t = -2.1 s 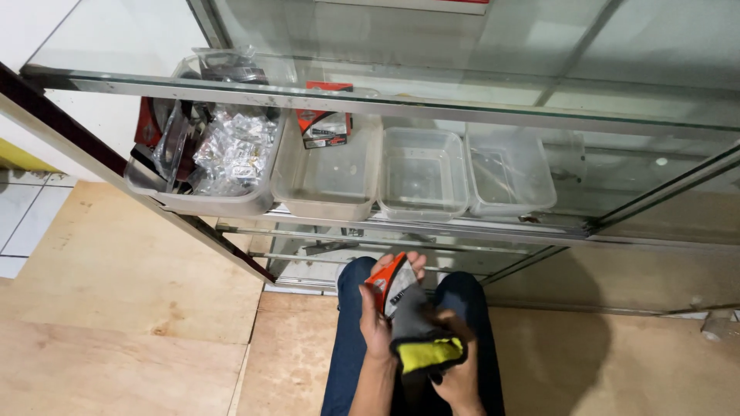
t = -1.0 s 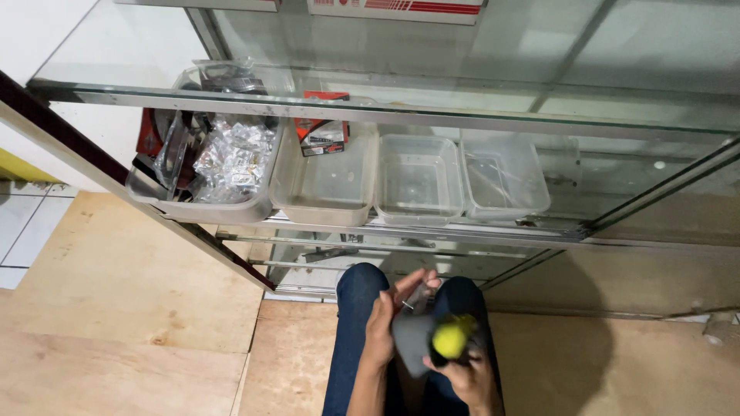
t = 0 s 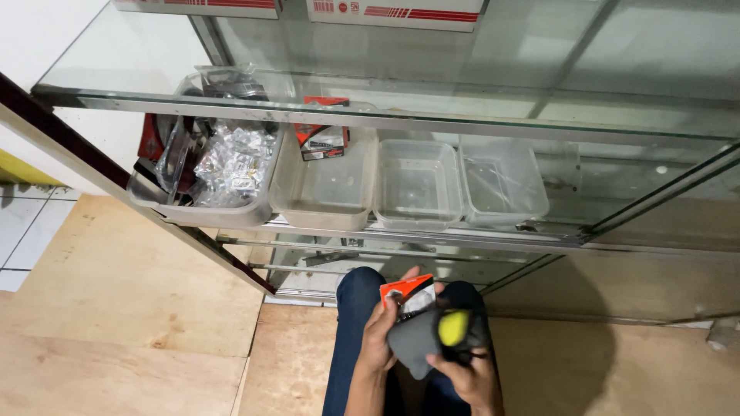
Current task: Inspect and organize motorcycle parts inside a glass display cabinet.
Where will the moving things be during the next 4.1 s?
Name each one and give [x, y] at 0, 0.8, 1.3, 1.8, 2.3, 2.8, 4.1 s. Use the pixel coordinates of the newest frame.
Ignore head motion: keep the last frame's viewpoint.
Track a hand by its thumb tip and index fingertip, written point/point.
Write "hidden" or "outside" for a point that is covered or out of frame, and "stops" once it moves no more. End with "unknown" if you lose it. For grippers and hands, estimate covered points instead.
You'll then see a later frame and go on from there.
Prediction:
orange and white carded parts pack: [408, 299] [398, 305] [401, 309] [404, 310] [407, 312] [420, 315] [448, 323]
gray and yellow cleaning cloth: [432, 335] [462, 320] [463, 325] [466, 326] [473, 320] [484, 319] [507, 340]
left hand: [390, 297]/[415, 270] [377, 293]/[405, 266] [387, 295]/[411, 271] [383, 293]/[416, 272] [381, 291]/[419, 272] [392, 297]/[425, 296] [417, 292]/[461, 284]
right hand: [439, 354]/[447, 325] [463, 334]/[468, 319] [463, 339]/[469, 320] [467, 341]/[469, 325] [468, 334]/[483, 305] [484, 334]/[497, 305] [496, 359]/[506, 349]

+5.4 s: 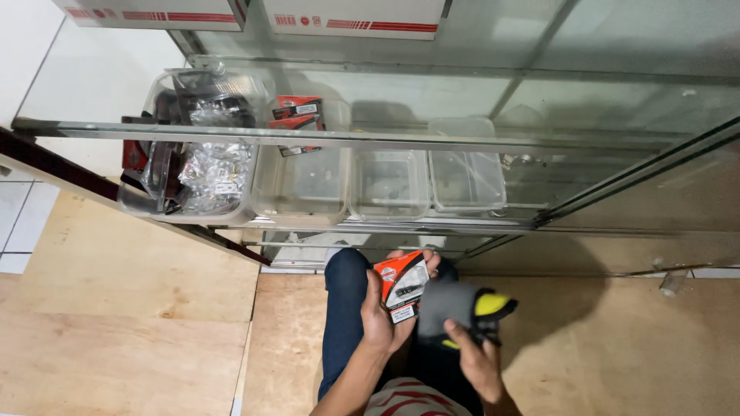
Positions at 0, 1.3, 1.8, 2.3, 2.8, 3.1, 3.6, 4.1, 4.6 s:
gray and yellow cleaning cloth: [461, 312] [458, 307] [445, 316] [454, 311] [452, 297] [426, 319] [446, 309] [445, 316] [431, 327]
left hand: [367, 270]/[404, 252] [362, 274]/[399, 254] [362, 273]/[399, 253] [368, 275]/[408, 257] [400, 285]/[429, 272] [366, 277]/[405, 254] [361, 276]/[394, 253] [358, 279]/[392, 256] [364, 277]/[397, 256]
right hand: [457, 324]/[452, 322] [456, 320]/[453, 314] [449, 328]/[444, 320] [457, 323]/[460, 308] [454, 308]/[458, 292] [425, 338]/[419, 328] [437, 326]/[433, 325] [450, 322]/[444, 316] [433, 339]/[435, 335]

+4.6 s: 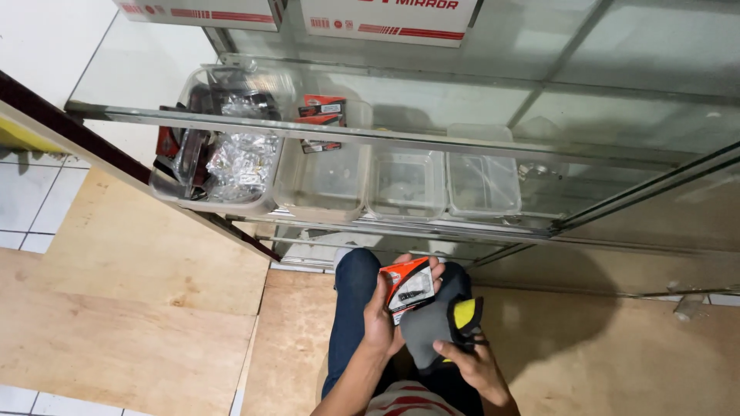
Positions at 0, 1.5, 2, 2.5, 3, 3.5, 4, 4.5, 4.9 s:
orange and white carded parts pack: [408, 288] [427, 302] [419, 298] [411, 290] [416, 285] [401, 284] [403, 286] [405, 289] [412, 300]
gray and yellow cleaning cloth: [439, 329] [479, 291] [473, 301] [454, 315] [439, 324] [446, 313] [460, 306] [459, 312] [474, 304]
left hand: [378, 274]/[411, 255] [408, 294]/[437, 278] [389, 275]/[425, 264] [380, 271]/[418, 258] [376, 278]/[423, 261] [369, 270]/[402, 251] [383, 277]/[401, 255] [397, 285]/[416, 268] [402, 287]/[414, 283]
right hand: [441, 342]/[443, 338] [480, 301]/[483, 287] [471, 309]/[470, 297] [453, 330]/[455, 306] [436, 340]/[441, 324] [442, 330]/[452, 317] [447, 322]/[448, 316] [457, 321]/[458, 322] [467, 317]/[476, 301]

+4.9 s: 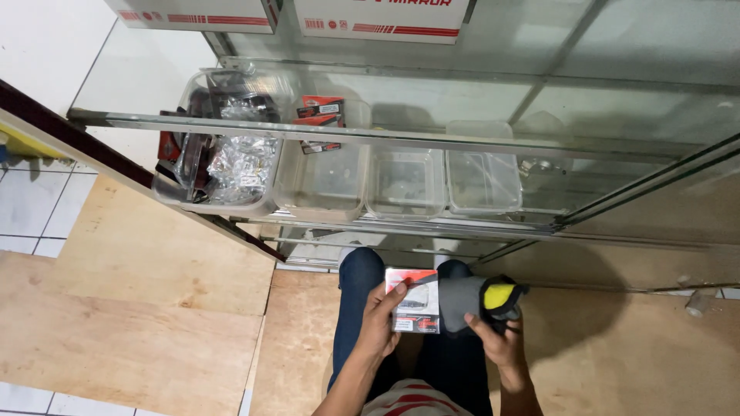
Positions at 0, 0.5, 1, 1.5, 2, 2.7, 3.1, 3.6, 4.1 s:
orange and white carded parts pack: [413, 299] [413, 290] [411, 305] [382, 295] [387, 294] [403, 300] [409, 303] [410, 308] [419, 305]
gray and yellow cleaning cloth: [476, 303] [459, 326] [449, 317] [430, 331] [431, 335] [428, 344] [443, 328] [464, 306] [447, 328]
left hand: [402, 287]/[415, 283] [412, 288]/[406, 272] [398, 293]/[413, 271] [354, 295]/[389, 257] [355, 288]/[387, 254] [356, 293]/[409, 266] [373, 287]/[416, 269] [385, 289]/[424, 272] [394, 295]/[434, 277]
right hand: [469, 316]/[479, 300] [466, 324]/[480, 304] [436, 332]/[442, 320] [423, 345]/[431, 330] [435, 364]/[439, 344] [442, 337]/[446, 333] [436, 349]/[445, 331] [449, 323]/[452, 316] [438, 343]/[446, 335]

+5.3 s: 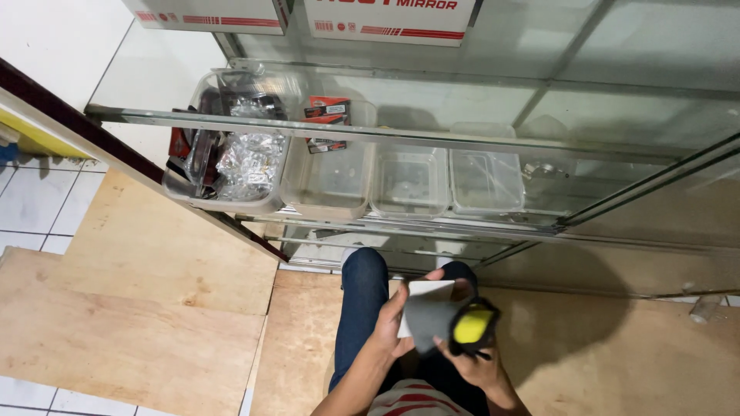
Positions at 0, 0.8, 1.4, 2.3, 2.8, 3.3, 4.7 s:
orange and white carded parts pack: [424, 303] [415, 296] [410, 298] [399, 295] [397, 293] [392, 298] [327, 124]
gray and yellow cleaning cloth: [450, 325] [436, 328] [470, 301] [464, 312] [444, 327] [441, 336] [454, 325]
left hand: [401, 284]/[442, 273] [388, 276]/[429, 264] [383, 278]/[422, 264] [369, 273]/[406, 258] [368, 273]/[405, 256] [363, 284]/[397, 263] [310, 130]/[308, 126]
right hand: [443, 332]/[443, 326] [434, 342]/[438, 325] [456, 319]/[459, 306] [454, 325]/[469, 315] [448, 339]/[458, 321] [444, 343]/[451, 328] [450, 338]/[456, 330]

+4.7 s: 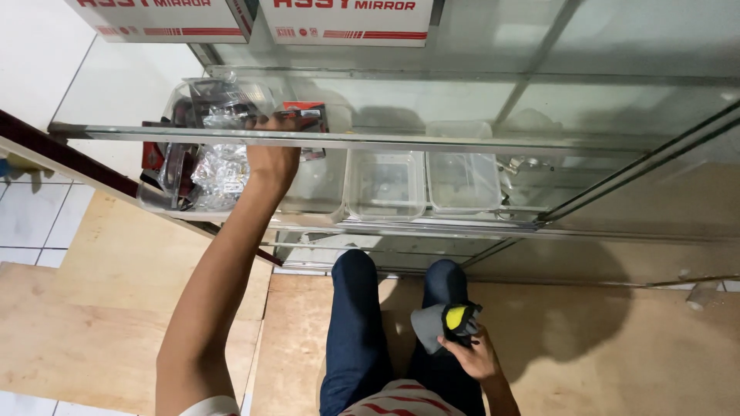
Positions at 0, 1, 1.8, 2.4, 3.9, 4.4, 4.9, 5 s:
orange and white carded parts pack: [303, 129] [285, 141] stops
gray and yellow cleaning cloth: [445, 325] [428, 320] [432, 315] [445, 314] [453, 295] [454, 292] [439, 299] [426, 315]
clear plastic bag with black ring-shaped part: [173, 168] [177, 162] [139, 248] [345, 284] [370, 295] [377, 296] [384, 294] [383, 291]
left hand: [290, 135]/[287, 131] [183, 156]/[177, 147] [126, 270]/[114, 256] [346, 290]/[366, 257] [326, 281]/[388, 260] [336, 280]/[389, 261] [348, 280]/[398, 266] [345, 274]/[395, 259]
right hand: [441, 339]/[447, 329] [424, 333]/[432, 329] [428, 330]/[434, 324] [438, 334]/[446, 318] [443, 310]/[443, 295] [446, 312]/[452, 314] [429, 312]/[430, 302] [419, 331]/[429, 308]

